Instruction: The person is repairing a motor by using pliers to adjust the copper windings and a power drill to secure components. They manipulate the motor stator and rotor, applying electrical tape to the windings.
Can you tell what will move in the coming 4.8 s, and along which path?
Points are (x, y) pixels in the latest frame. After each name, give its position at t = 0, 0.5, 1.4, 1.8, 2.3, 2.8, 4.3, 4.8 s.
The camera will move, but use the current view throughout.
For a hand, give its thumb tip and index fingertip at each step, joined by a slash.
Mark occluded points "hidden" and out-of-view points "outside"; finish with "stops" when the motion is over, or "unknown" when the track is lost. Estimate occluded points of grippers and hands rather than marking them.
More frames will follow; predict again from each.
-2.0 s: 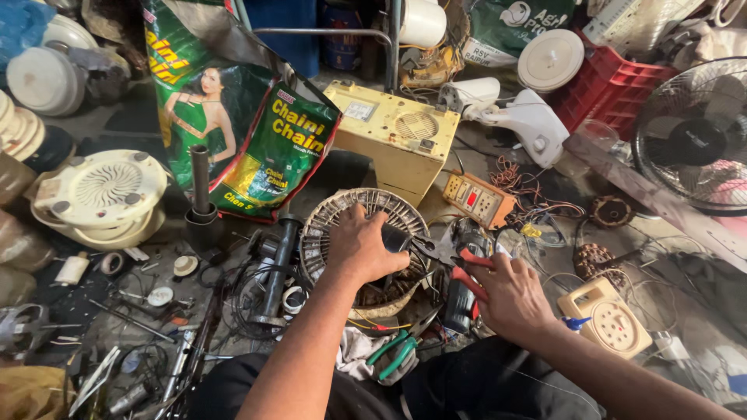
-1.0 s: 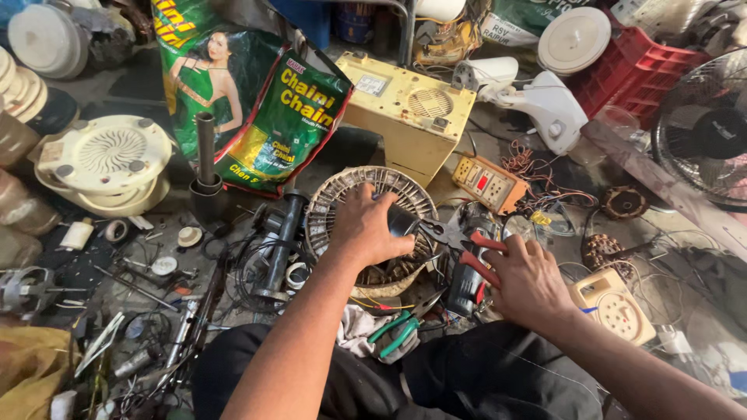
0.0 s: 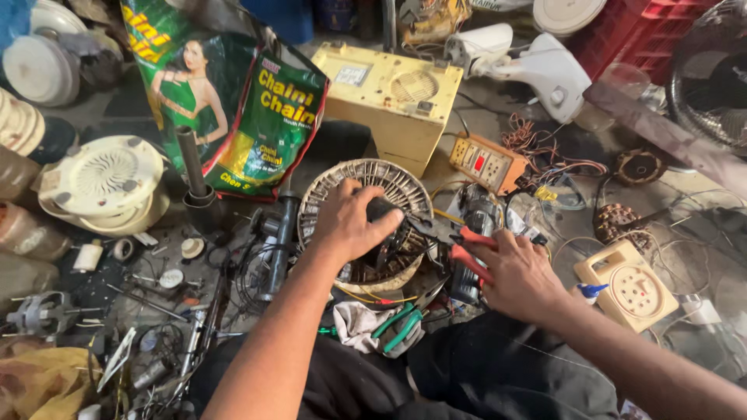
left hand: (399, 219)/(381, 194) (393, 205)/(382, 188) (385, 202)/(379, 189) (381, 203)/(375, 191) (375, 203)/(369, 191) (382, 204)/(374, 190) stops
right hand: (488, 281)/(469, 241) (488, 269)/(473, 230) (477, 275)/(484, 246) (468, 270)/(502, 211) (482, 282)/(485, 252) (483, 283)/(486, 231) (483, 269)/(487, 231) (483, 275)/(488, 250)

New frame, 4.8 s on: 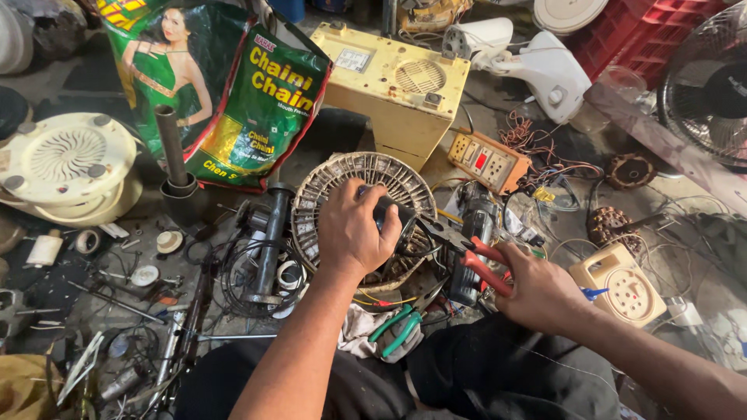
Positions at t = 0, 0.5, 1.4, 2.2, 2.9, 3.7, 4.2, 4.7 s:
black cylindrical motor: (396, 218) (389, 212) (372, 230) (359, 231) (359, 228) (359, 228) (357, 230) (364, 223)
red-handled pliers: (467, 249) (466, 258) (488, 339) (435, 306) (429, 305) (431, 307) (431, 308) (436, 301)
left hand: (394, 208)/(384, 190) (395, 209)/(384, 190) (326, 195)/(335, 199) (320, 197)/(336, 193) (319, 196)/(334, 192) (317, 196)/(332, 194) (316, 198)/(329, 198) (316, 195)/(327, 198)
right hand: (495, 286)/(499, 258) (498, 309)/(488, 272) (497, 395)/(503, 339) (467, 355)/(444, 300) (457, 346)/(445, 302) (445, 338)/(446, 320) (452, 350)/(438, 313) (467, 347)/(451, 317)

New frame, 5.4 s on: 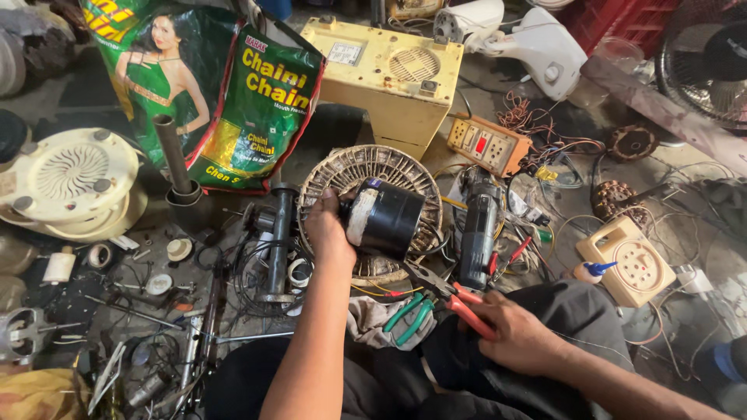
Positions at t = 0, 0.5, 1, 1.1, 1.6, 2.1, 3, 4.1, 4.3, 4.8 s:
black cylindrical motor: (384, 219) (389, 215) (384, 224) (382, 228) (369, 224) (389, 211) (389, 211) (386, 224) stops
red-handled pliers: (452, 296) (457, 284) (473, 304) (483, 328) (434, 354) hidden hidden hidden hidden hidden
flanged steel tube: (281, 244) (281, 244) (281, 244) (281, 244) (281, 244) (288, 228) (506, 257) (467, 273) (474, 271) (470, 265)
left hand: (327, 189)/(338, 189) (327, 191)/(340, 194) (334, 197)/(340, 193) (333, 193)/(341, 194) (326, 187)/(326, 194) (284, 227)/(276, 224) (490, 276)/(459, 228) (319, 212)/(334, 214) (324, 216)/(334, 214) (323, 229)/(323, 216)
right hand: (485, 348)/(463, 325) (492, 321)/(481, 297) (515, 350)/(478, 303) (507, 353)/(490, 316) (457, 371)/(443, 337) (436, 358)/(417, 335) (440, 289)/(453, 266) (438, 300)/(446, 298) (444, 295)/(448, 295) (447, 270)/(454, 277)

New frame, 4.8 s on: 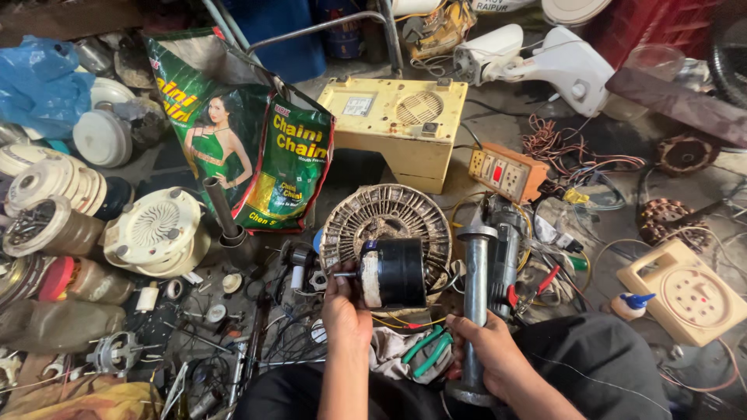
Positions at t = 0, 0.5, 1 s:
left hand: (336, 275)/(338, 262) (328, 263)/(350, 255) (322, 283)/(341, 268)

